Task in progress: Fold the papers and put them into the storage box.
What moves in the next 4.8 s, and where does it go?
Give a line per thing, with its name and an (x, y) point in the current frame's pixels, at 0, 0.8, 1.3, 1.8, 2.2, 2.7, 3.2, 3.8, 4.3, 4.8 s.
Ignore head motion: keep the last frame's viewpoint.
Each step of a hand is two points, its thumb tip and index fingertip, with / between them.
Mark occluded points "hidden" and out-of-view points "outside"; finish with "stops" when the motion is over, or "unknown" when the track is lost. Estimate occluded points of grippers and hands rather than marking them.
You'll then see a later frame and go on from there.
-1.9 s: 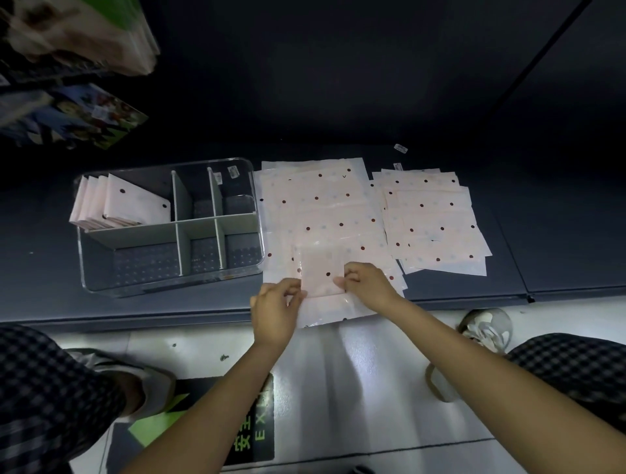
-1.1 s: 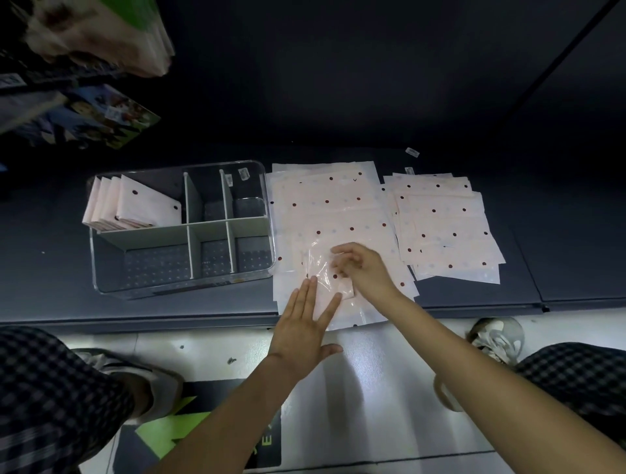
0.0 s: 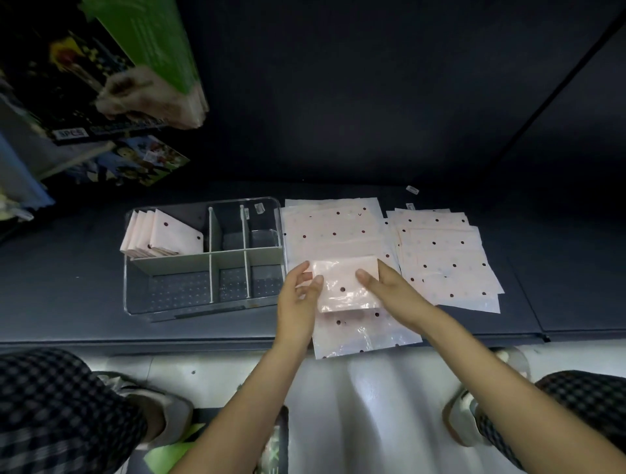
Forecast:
pink polka-dot paper: (345, 283) (287, 248) (209, 238) (194, 222) (168, 227) (182, 236) stops
pink polka-dot paper: (359, 323) (359, 323) (359, 323) (359, 323) (359, 323) (359, 323) (348, 294) (356, 285) (348, 281) (354, 291)
left hand: (319, 277)/(315, 264) (269, 256)/(269, 253) (171, 239)/(173, 224) (159, 235)/(162, 240) (163, 235)/(170, 229) (272, 282)/(275, 276) (328, 363)/(337, 323) (335, 328)/(337, 296) (330, 365)/(333, 321) (309, 353)/(315, 322)
right hand: (355, 267)/(346, 262) (305, 226)/(311, 228) (220, 229)/(222, 230) (197, 216)/(202, 215) (160, 260)/(165, 249) (356, 330)/(361, 297) (377, 344)/(376, 346) (367, 252)/(366, 255) (348, 296)/(345, 280) (398, 330)/(400, 314)

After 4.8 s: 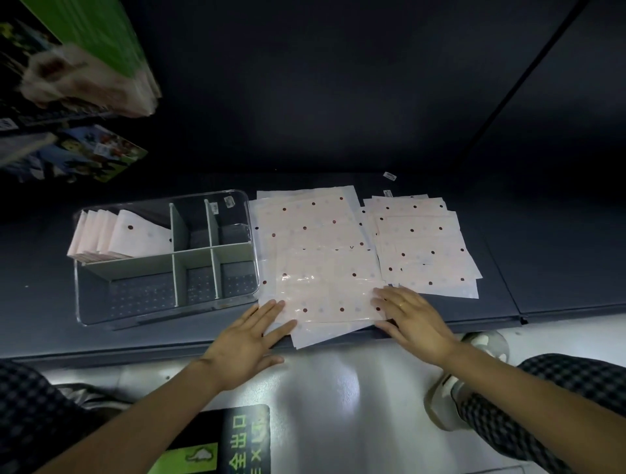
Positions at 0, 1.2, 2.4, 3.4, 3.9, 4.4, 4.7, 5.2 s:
pink polka-dot paper: (328, 286) (324, 294) (322, 299) (319, 291) (311, 319) (274, 319) (245, 281) (168, 211)
left hand: (284, 353)/(291, 319) (303, 347)/(303, 306) (315, 335)/(314, 302) (279, 290)/(283, 288) (280, 276)/(293, 295) (259, 276)/(266, 288) (201, 278)/(203, 277) (123, 236)/(128, 235)
right hand: (376, 322)/(379, 306) (331, 265)/(333, 269) (319, 288)/(326, 284) (336, 292)/(327, 291) (342, 290)/(324, 303) (288, 290)/(279, 302) (260, 263)/(250, 267) (165, 199)/(170, 206)

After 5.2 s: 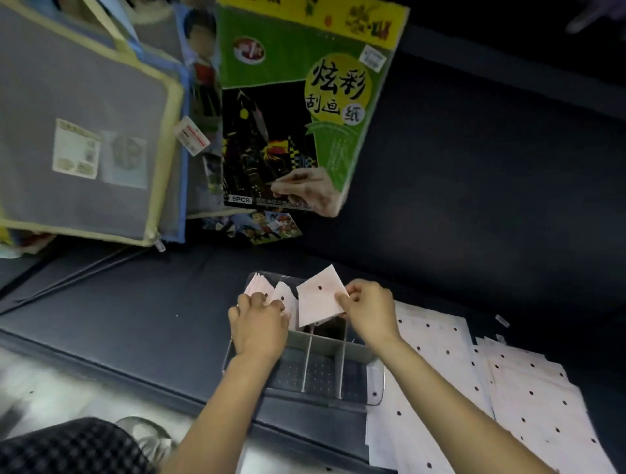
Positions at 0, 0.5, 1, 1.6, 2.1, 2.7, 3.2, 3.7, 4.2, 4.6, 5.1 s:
pink polka-dot paper: (322, 296) (294, 299) (286, 297) (306, 309) stops
pink polka-dot paper: (435, 391) (435, 391) (435, 391) (435, 391) (432, 428) (432, 388) (423, 390) (427, 404) (426, 405) (423, 425) (425, 431)
left hand: (284, 307)/(281, 304) (278, 303)/(285, 299) (283, 301)/(287, 298) (349, 340)/(349, 335) outside (450, 457)/(441, 421) (422, 468)/(404, 435) (412, 466)/(401, 412) (433, 461)/(430, 435) outside/(436, 458) outside/(416, 461)
right hand: (339, 292)/(339, 298) (300, 294)/(300, 298) (281, 316)/(277, 300) outside/(449, 442) outside (439, 341)/(436, 341) (416, 433)/(413, 403) (474, 446)/(474, 438) (463, 444)/(461, 437) (455, 400)/(450, 401) (415, 445)/(409, 408)

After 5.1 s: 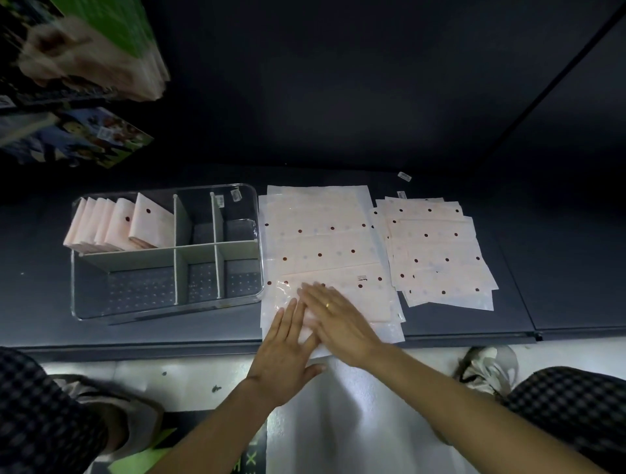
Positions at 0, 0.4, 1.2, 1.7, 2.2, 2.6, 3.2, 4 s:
pink polka-dot paper: (333, 298) (330, 299) (322, 324) (312, 298) (314, 300) (312, 296) (311, 295) (292, 285)
left hand: (324, 366)/(317, 326) (329, 360)/(328, 312) (305, 354)/(314, 337) (300, 325)/(295, 298) (323, 373)/(311, 320) (323, 364)/(313, 314) (309, 348)/(303, 311) (284, 283)/(281, 281)
right hand: (306, 314)/(302, 285) (363, 296)/(366, 274) (356, 328)/(347, 339) (326, 301)/(337, 307) (306, 292)/(298, 287) (322, 327)/(323, 318) (322, 321)/(324, 310) (309, 264)/(310, 271)

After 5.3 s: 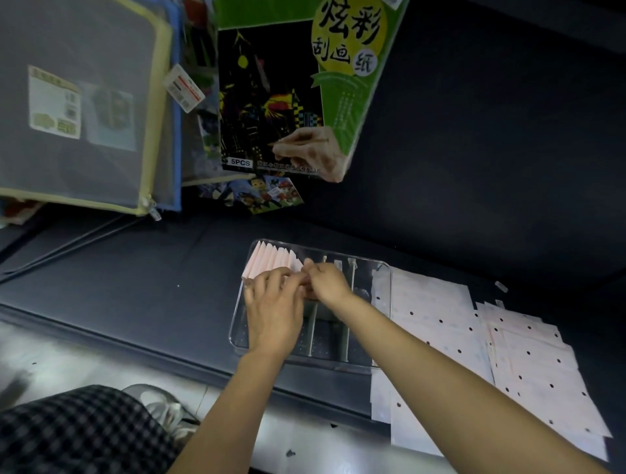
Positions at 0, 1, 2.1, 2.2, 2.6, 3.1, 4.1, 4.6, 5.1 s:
pink polka-dot paper: (435, 366) (424, 379) (423, 369) (422, 367) (423, 368) (420, 377) (429, 391) (410, 393) (440, 382)
left hand: (296, 292)/(301, 279) (420, 457)/(413, 415) (418, 437)/(410, 399) (421, 434)/(416, 394) (423, 434)/(419, 385) (415, 423)/(415, 383) (428, 399)/(430, 387) (412, 467)/(414, 419) (437, 393)/(435, 388)
right hand: (306, 260)/(300, 283) (476, 461)/(468, 453) (434, 393)/(429, 371) (425, 437)/(425, 397) (480, 442)/(479, 413) (448, 417)/(451, 414) (463, 396)/(459, 399) (429, 391)/(425, 369) (458, 382)/(467, 380)

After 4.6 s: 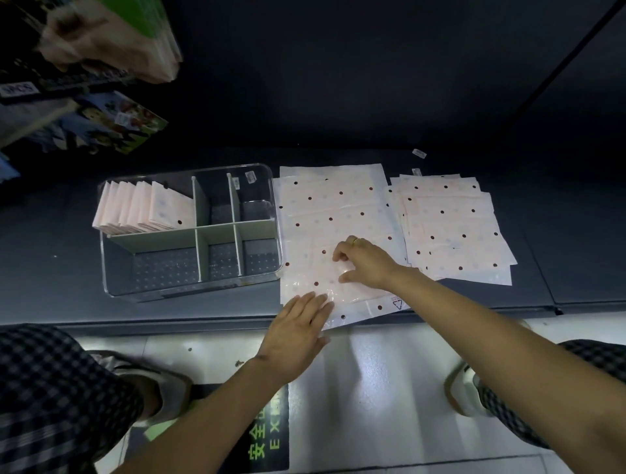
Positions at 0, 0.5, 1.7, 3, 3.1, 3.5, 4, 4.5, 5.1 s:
pink polka-dot paper: (335, 283) (350, 267) (313, 291) (178, 189) (167, 188) (173, 203) stops
pink polka-dot paper: hidden (350, 279) (350, 279) (350, 279) (350, 279) (350, 279) (346, 275) (349, 258) (340, 240)
left hand: (327, 344)/(327, 304) (319, 277)/(318, 274) (286, 251)/(293, 269) (154, 224)/(164, 219) (149, 219)/(155, 210) (175, 224)/(174, 214) (319, 349)/(325, 303) (329, 281)/(327, 262) (327, 317)/(325, 283)
right hand: (340, 277)/(336, 258) (351, 260)/(357, 257) (359, 251)/(331, 259) (170, 194)/(180, 200) (158, 192)/(169, 213) (267, 230)/(263, 224) (379, 350)/(368, 322) (369, 270)/(371, 274) (350, 203)/(347, 196)

